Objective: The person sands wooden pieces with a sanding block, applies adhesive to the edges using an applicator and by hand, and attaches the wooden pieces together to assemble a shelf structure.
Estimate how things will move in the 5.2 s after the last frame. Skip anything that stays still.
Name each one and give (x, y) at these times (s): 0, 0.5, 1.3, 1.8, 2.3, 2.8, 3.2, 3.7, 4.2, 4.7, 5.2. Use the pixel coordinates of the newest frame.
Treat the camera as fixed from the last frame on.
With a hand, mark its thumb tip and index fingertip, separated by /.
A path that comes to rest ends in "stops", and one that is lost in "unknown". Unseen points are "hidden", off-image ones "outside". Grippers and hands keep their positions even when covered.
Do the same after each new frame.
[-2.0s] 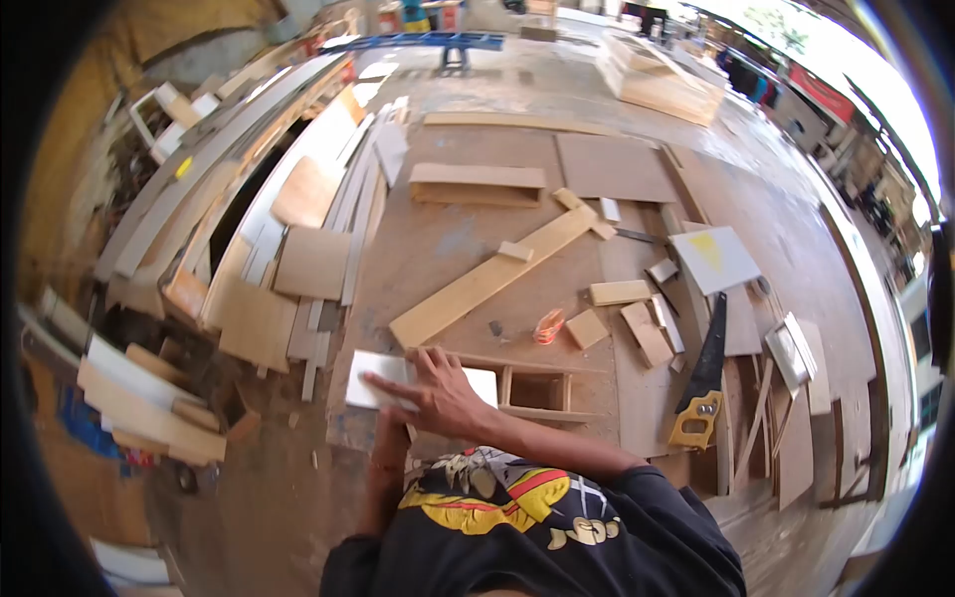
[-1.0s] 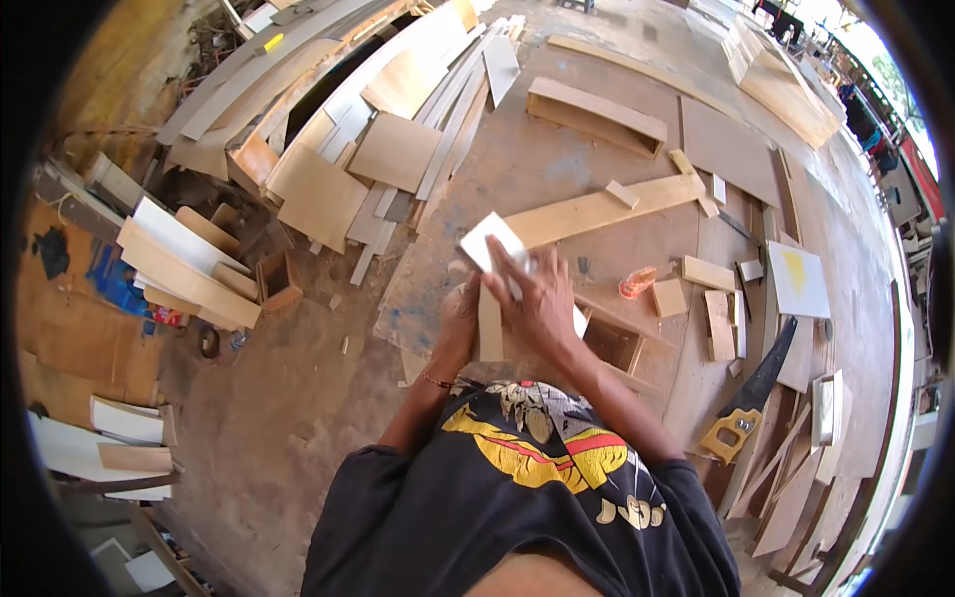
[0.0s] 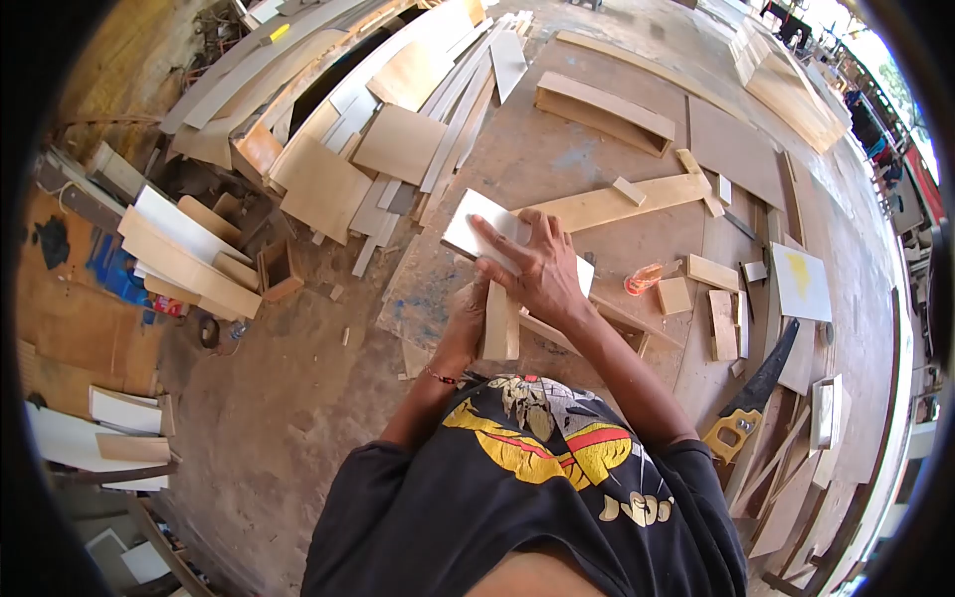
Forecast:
white-topped sanding block: (516, 251) (506, 250) (508, 252) (512, 259) (509, 261) (501, 275) (509, 255) (505, 293) (508, 301) (532, 283) (511, 274)
small wooden end block: (501, 321) (489, 318) (483, 328) (491, 322) (490, 322) (489, 331) (500, 327) (455, 278) (468, 279) (459, 299) (479, 311)
left hand: (479, 275)/(504, 277) (478, 273)/(497, 275) (466, 282)/(500, 297) (481, 279)/(499, 276) (474, 277)/(496, 276) (463, 283)/(494, 275) (486, 278)/(504, 280) (424, 263)/(456, 256) (463, 291)/(401, 252) (470, 318)/(446, 290) (483, 320)/(475, 277)
right hand: (481, 272)/(473, 225) (468, 280)/(463, 232) (470, 279)/(471, 232) (477, 274)/(476, 227) (470, 280)/(464, 237) (468, 294)/(455, 251) (474, 280)/(464, 233) (485, 294)/(517, 237) (484, 302)/(482, 279) (512, 256)/(510, 232) (486, 285)/(488, 249)

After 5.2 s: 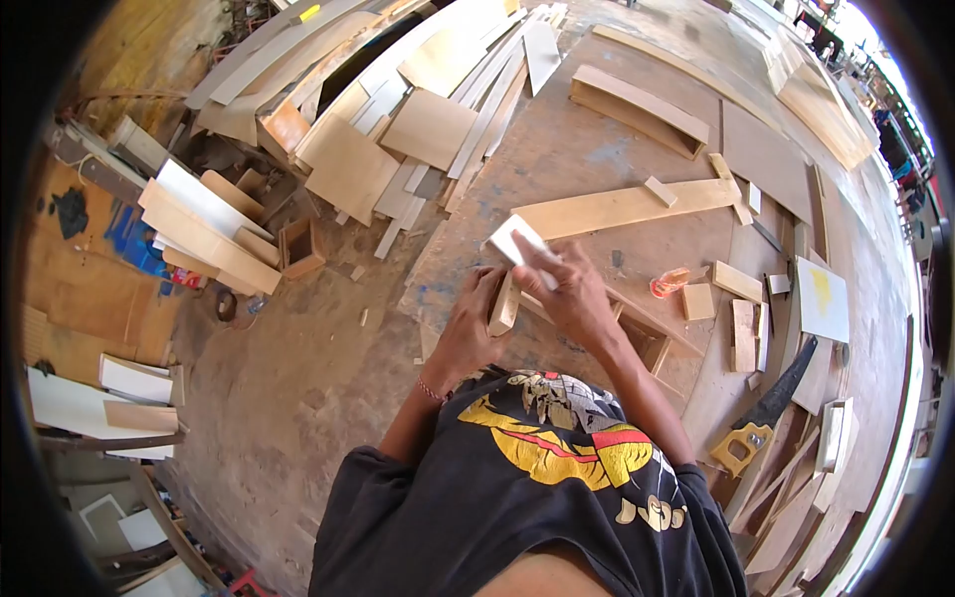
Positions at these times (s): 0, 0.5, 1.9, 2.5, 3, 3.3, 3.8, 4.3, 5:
white-topped sanding block: (543, 269) (523, 333) (494, 386) (514, 402) (659, 389) (726, 389) (716, 389) stops
small wooden end block: (506, 303) hidden (460, 422) (488, 424) (612, 441) (655, 399) (703, 394) (707, 385) (698, 377)
left hand: (509, 312)/(505, 269) (493, 343)/(493, 301) (459, 424)/(481, 398) (486, 424)/(517, 406) (595, 439)/(630, 416) (659, 402)/(669, 372) (719, 383)/(701, 351) (693, 341)/(695, 331) (695, 350)/(696, 346)
right hand: (516, 277)/(519, 240) (487, 338)/(487, 292) (462, 380)/(482, 349) (491, 407)/(517, 374) (643, 383)/(668, 359) (719, 366)/(738, 356) (698, 441)/(732, 392) (693, 403)/(698, 403) (695, 388)/(697, 382)

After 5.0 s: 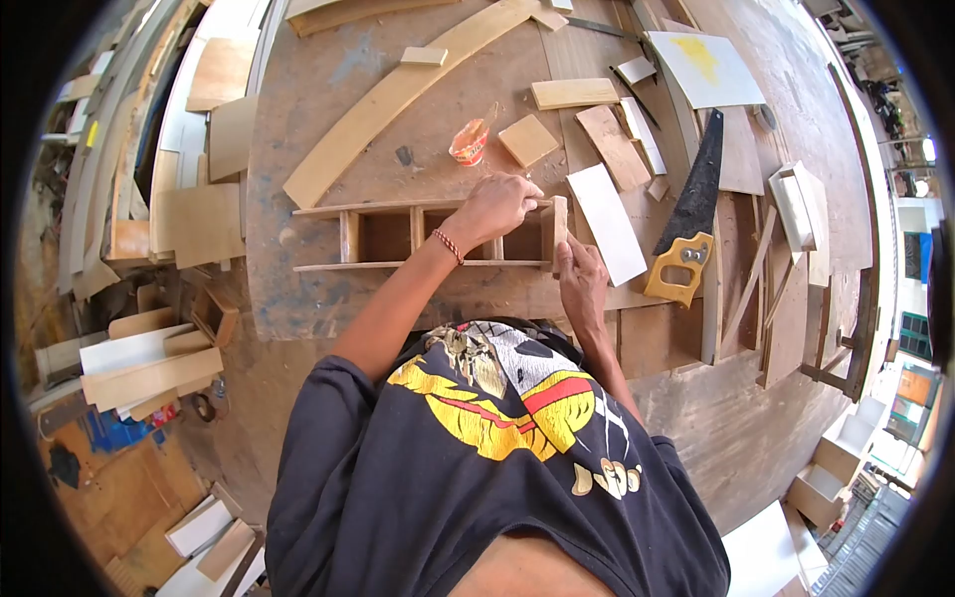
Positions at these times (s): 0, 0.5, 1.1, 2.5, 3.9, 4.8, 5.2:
left hand: (533, 204)/(536, 197) (549, 197)/(553, 188) (549, 198)/(549, 192) (531, 205)/(525, 165) (437, 224)/(418, 179) (430, 223)/(408, 181) (435, 216)/(410, 176)
right hand: (561, 246)/(564, 235) (566, 247)/(566, 231) (564, 253)/(565, 229) (550, 236)/(570, 214) (501, 207)/(520, 169) (478, 207)/(497, 166) (546, 209)/(582, 179)

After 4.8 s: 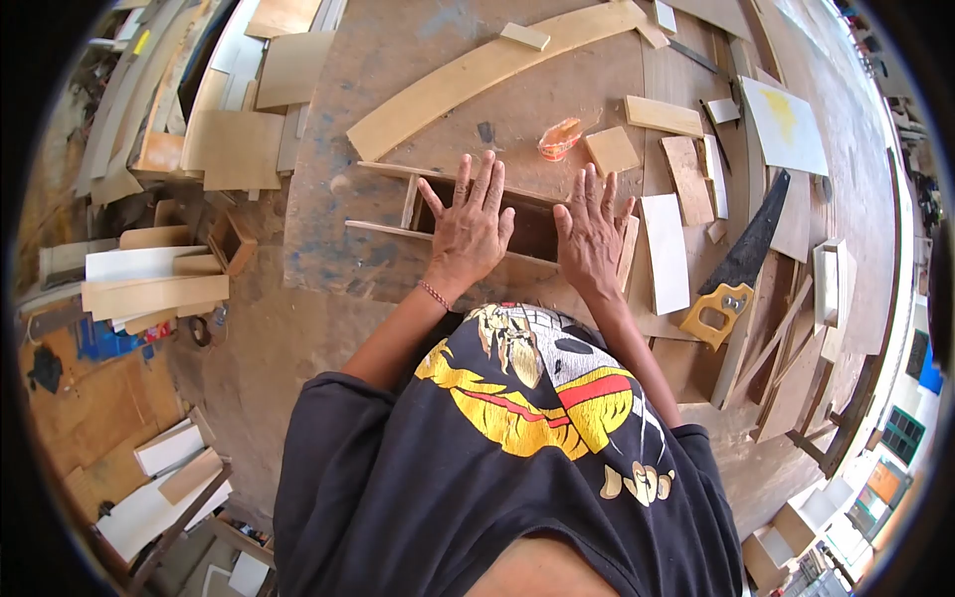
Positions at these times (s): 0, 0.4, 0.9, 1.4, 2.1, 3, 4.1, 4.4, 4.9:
small wooden end block: (630, 251) (625, 249) (642, 243) (315, 186) (335, 193) (360, 194) (345, 192) stops
left hand: (507, 211)/(496, 162) (514, 206)/(499, 159) (563, 220)/(552, 166) (384, 228)/(321, 180) (335, 220)/(334, 188) (345, 221)/(359, 203) (342, 184)/(355, 160) (341, 184)/(355, 164) (341, 188)/(357, 168)
right hand: (560, 209)/(587, 172) (623, 228)/(662, 208) (645, 241)/(669, 214) (341, 179)/(363, 149) (401, 173)/(423, 153) (404, 180)/(420, 155) (681, 239)/(650, 205) (662, 232)/(623, 196) (656, 227)/(624, 197)

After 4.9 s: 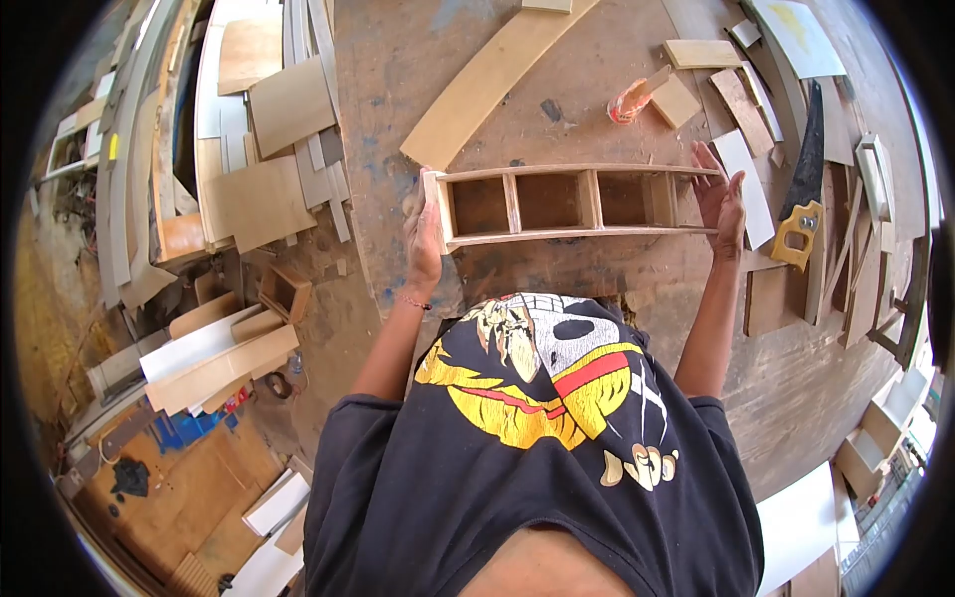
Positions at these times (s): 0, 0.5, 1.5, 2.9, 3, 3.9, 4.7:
orange plastic glue cup: (628, 101) (628, 101) (628, 101) (628, 101) (628, 101) (630, 101) (586, 147)
thin wooden applicator stick: (652, 82) (652, 82) (652, 82) hidden hidden (664, 74) (660, 120)
left hand: (424, 208)/(431, 182) (425, 200)/(427, 171) (421, 195)/(424, 168) (430, 159)/(408, 135) (419, 164)/(399, 142) (660, 121)/(648, 60) (644, 159)/(627, 107)
right hand: (746, 171)/(703, 145) (750, 173)/(703, 145) (749, 172)/(699, 144) (716, 121)/(710, 114) (710, 108)/(711, 99) (672, 64)/(670, 69) (680, 123)/(680, 98)

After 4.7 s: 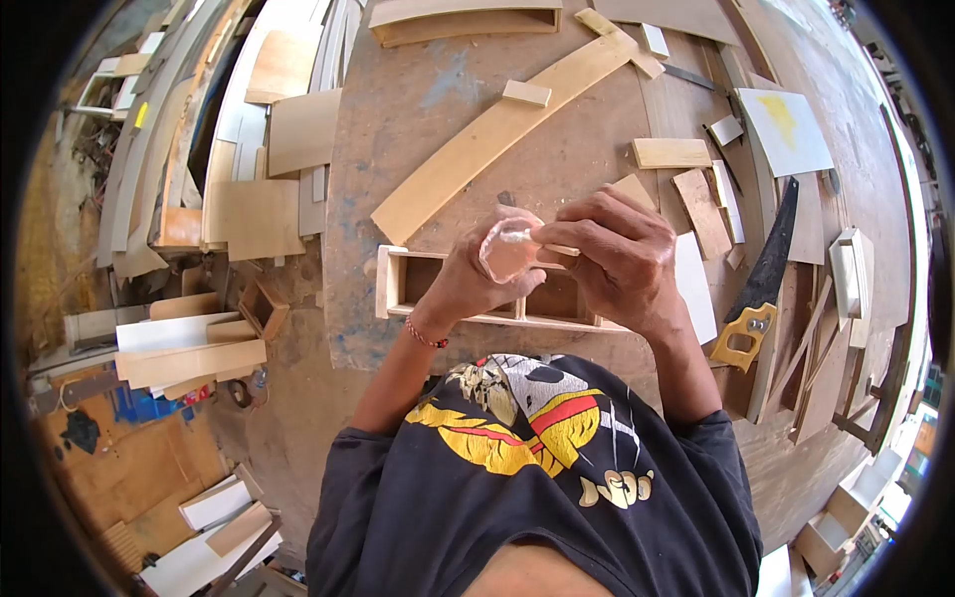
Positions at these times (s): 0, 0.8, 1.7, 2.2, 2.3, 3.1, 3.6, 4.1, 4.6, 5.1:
orange plastic glue cup: (509, 251) (520, 263) (520, 280) (513, 304) (514, 302) (505, 327) (507, 335) (496, 333) (511, 346) (512, 327)
thin wooden applicator stick: (549, 243) (582, 269) (560, 283) (543, 317) (566, 315) (540, 339) (529, 342) (539, 307) (548, 324) (527, 340)
left hand: (540, 273)/(531, 226) (547, 299)/(550, 248) (540, 314)/(547, 265) (536, 340)/(553, 279) (534, 342)/(552, 280) (522, 366)/(545, 305) (523, 365)/(544, 309) (526, 356)/(541, 294) (527, 361)/(547, 310) (529, 355)/(546, 289)
right hand: (555, 252)/(547, 234) (596, 278)/(586, 259) (572, 287)/(555, 266) (555, 314)/(537, 297) (583, 323)/(560, 296) (566, 363)/(551, 341) (556, 364)/(532, 345) (543, 370)/(523, 330) (563, 377)/(535, 355) (547, 360)/(526, 326)

